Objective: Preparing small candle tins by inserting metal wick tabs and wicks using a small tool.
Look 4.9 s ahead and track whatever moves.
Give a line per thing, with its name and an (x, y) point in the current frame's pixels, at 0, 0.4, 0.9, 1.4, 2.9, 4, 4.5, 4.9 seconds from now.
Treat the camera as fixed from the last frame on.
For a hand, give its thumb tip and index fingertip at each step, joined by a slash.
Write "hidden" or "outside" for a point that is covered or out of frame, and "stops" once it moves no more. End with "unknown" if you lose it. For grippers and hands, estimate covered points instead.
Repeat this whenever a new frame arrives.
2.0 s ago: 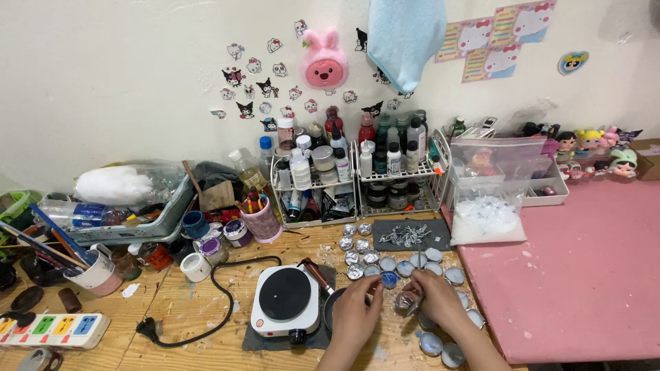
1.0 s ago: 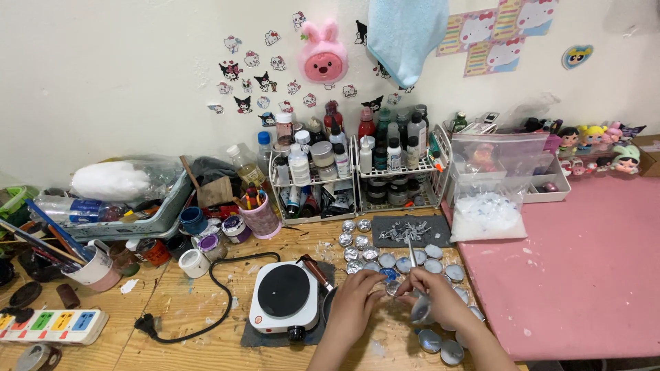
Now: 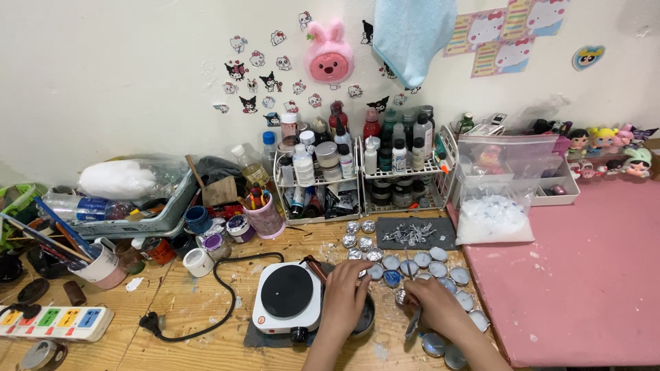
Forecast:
metal spoon: (412, 301) (423, 279) (463, 263) (468, 271) (429, 309) (407, 308) (420, 303) (427, 293)
tealight tin with pale wax: (425, 300) (425, 300) (425, 300) (425, 296) (376, 274) (369, 273) stops
left hand: (369, 279)/(368, 264) (377, 284)/(376, 278) (416, 313)/(415, 290) (426, 309)/(418, 284) (371, 276)/(374, 259) (362, 274)/(368, 261) (364, 276)/(370, 263) (361, 275)/(374, 266)
right hand: (407, 307)/(419, 299) (403, 284)/(423, 283) (441, 256)/(458, 263) (449, 254)/(446, 249) (407, 291)/(401, 281) (392, 296)/(387, 284) (396, 289)/(389, 279) (407, 284)/(395, 285)

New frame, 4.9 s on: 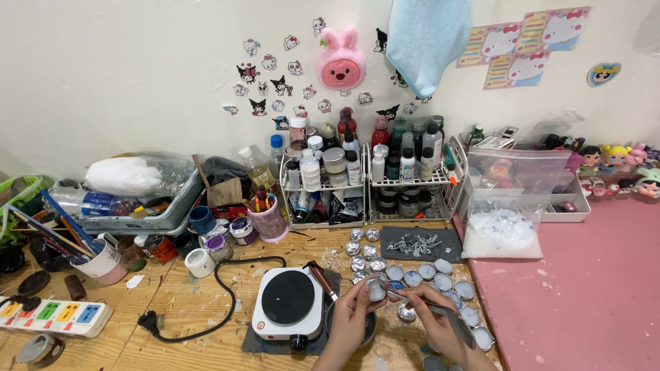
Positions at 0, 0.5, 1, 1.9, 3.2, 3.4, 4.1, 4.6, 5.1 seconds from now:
metal spoon: (433, 308) (429, 312) (416, 321) (403, 326) (407, 329) (404, 328) (420, 321) (416, 324) (410, 324)
tealight tin with pale wax: (375, 290) (375, 286) (368, 292) (360, 292) (366, 293) (366, 293) (366, 297) (366, 306) (369, 294)
left hand: (366, 286)/(379, 277) (366, 284)/(378, 272) (351, 283)/(376, 286) (348, 282)/(369, 291) (359, 283)/(372, 280) (358, 284)/(369, 285) (358, 282)/(372, 294) (362, 293)/(375, 306) (361, 287)/(377, 285)
right hand: (413, 297)/(400, 297) (412, 296)/(398, 297) (400, 306)/(390, 303) (390, 311)/(382, 309) (394, 313)/(387, 308) (391, 317)/(385, 311) (400, 307)/(389, 307) (400, 316)/(393, 316) (401, 311)/(391, 307)

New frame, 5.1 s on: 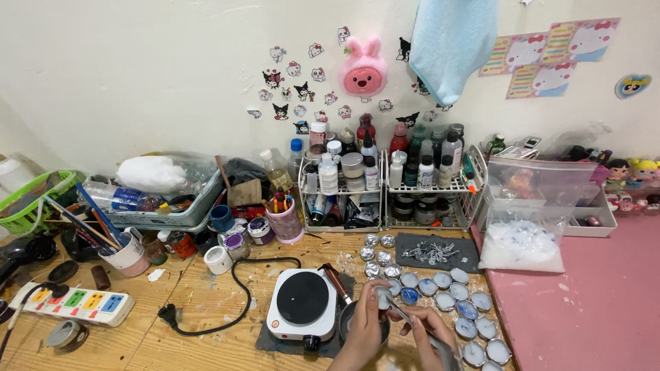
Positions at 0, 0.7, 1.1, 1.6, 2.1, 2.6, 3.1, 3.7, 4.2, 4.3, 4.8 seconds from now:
metal spoon: (422, 331) (420, 331) (426, 327) (431, 327) (427, 324) (424, 329) (447, 319) (438, 329) (419, 339) (424, 337) (420, 341)
tealight tin with pale wax: (382, 298) (377, 296) (380, 294) (382, 296) (384, 294) (385, 296) (386, 304) (383, 309) (379, 303) (380, 304) (375, 309)
left hand: (373, 291)/(390, 289) (367, 290)/(385, 294) (367, 286)/(383, 287) (372, 284)/(387, 297) (378, 288)/(382, 278) (377, 298)/(373, 287) (370, 285)/(395, 296) (368, 291)/(390, 303) (359, 286)/(387, 298) (365, 287)/(387, 298) (359, 291)/(380, 302)
right hand: (414, 318)/(403, 313) (413, 318)/(401, 312) (414, 311)/(402, 309) (415, 311)/(403, 310) (414, 307)/(402, 306) (410, 318)/(403, 310) (427, 307)/(415, 313) (417, 317)/(407, 317) (406, 328)/(400, 322) (413, 325)/(403, 320) (406, 329)/(396, 318)

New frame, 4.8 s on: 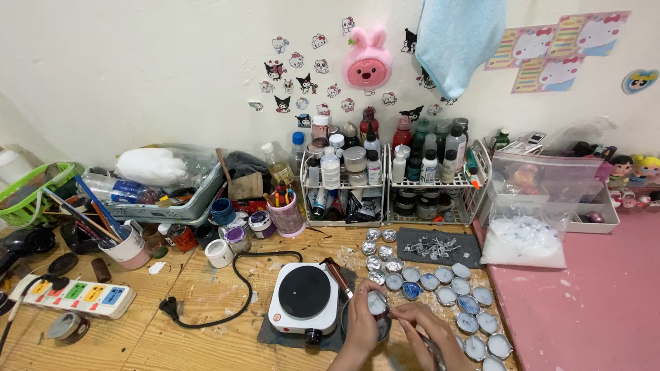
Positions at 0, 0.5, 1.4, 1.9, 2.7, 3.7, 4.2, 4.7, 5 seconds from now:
metal spoon: (421, 334) (434, 319) (425, 324) (420, 324) (413, 318) (425, 314) (429, 313) (431, 312) (425, 313)
tealight tin with pale wax: (375, 303) (376, 311) (380, 287) (374, 292) (372, 295) (376, 293) (374, 294) (378, 291) (386, 288)
left hand: (359, 285)/(380, 296) (368, 286)/(384, 310) (368, 283)/(381, 277) (361, 283)/(380, 285) (375, 289)/(392, 294) (367, 283)/(384, 288) (364, 279)/(383, 292) (367, 280)/(386, 290) (378, 285)/(382, 273)
right hand: (406, 322)/(397, 311) (412, 307)/(404, 318) (410, 311)/(399, 301) (406, 313)/(397, 304) (399, 307)/(388, 302) (411, 305)/(405, 303) (412, 296)/(405, 304) (414, 296)/(406, 303) (413, 301)/(405, 301)

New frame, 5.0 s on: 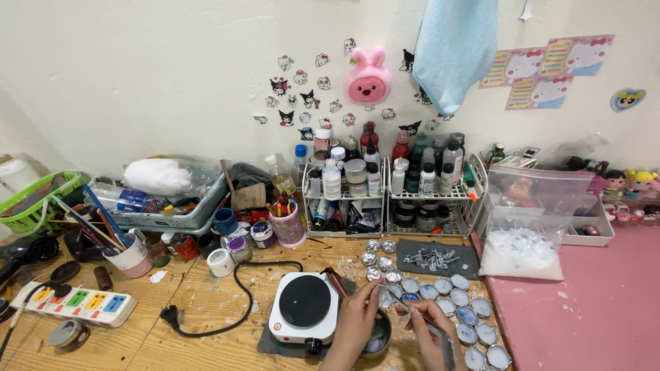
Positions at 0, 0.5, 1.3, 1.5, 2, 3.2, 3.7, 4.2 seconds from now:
metal spoon: (425, 322) (429, 322) (438, 321) (436, 320) (421, 330) (407, 343) (422, 325) (422, 322)
tealight tin with pale wax: (386, 296) (387, 301) (388, 300) (388, 301) (374, 304) (370, 304) (369, 304) (373, 289)
left hand: (378, 292)/(382, 280) (380, 301)/(379, 291) (397, 312)/(390, 285) (396, 313)/(392, 287) (392, 302)/(379, 292) (380, 312)/(368, 293) (380, 313)/(372, 297) (366, 284)/(382, 277)
right hand: (413, 309)/(405, 309) (417, 308)/(409, 309) (425, 306)/(416, 311) (424, 306)/(415, 310) (410, 314)/(399, 313) (397, 336)/(387, 324) (414, 313)/(403, 308) (414, 311)/(406, 302)

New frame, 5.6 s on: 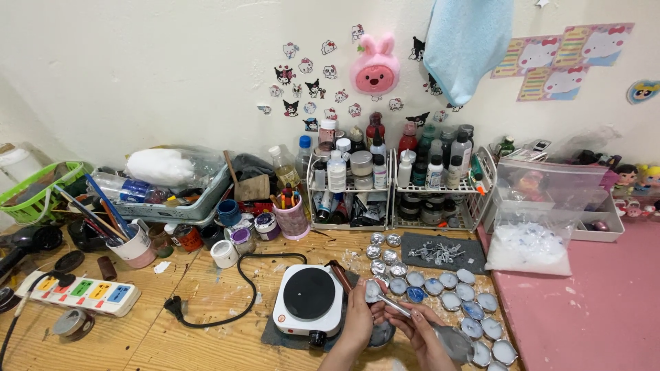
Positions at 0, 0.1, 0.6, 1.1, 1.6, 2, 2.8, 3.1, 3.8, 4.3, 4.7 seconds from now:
metal spoon: (425, 322) (425, 323) (433, 319) (426, 327) (457, 308) (445, 311) (447, 315) (444, 318) (448, 315) (440, 329) (432, 329)
tealight tin with pale wax: (372, 291) (372, 291) (373, 291) (376, 291) (386, 286) (399, 301) (405, 305) (408, 307) (406, 301) (394, 303) (398, 308)
left hand: (359, 279)/(382, 288) (359, 280)/(379, 286) (363, 282)/(383, 290) (364, 280)/(387, 285) (376, 284)/(392, 271) (404, 315)/(402, 285) (399, 314)/(408, 294) (407, 317)/(408, 296) (411, 317)/(403, 281) (397, 317)/(397, 290) (398, 320)/(401, 296)
right hand: (418, 310)/(402, 304) (418, 310)/(403, 303) (425, 308)/(410, 301) (423, 318)/(413, 312) (477, 295)/(443, 288) (431, 303)/(440, 305) (425, 308)/(443, 312) (425, 307)/(439, 316) (431, 303)/(443, 309) (420, 312)/(418, 304) (414, 314)/(412, 305)

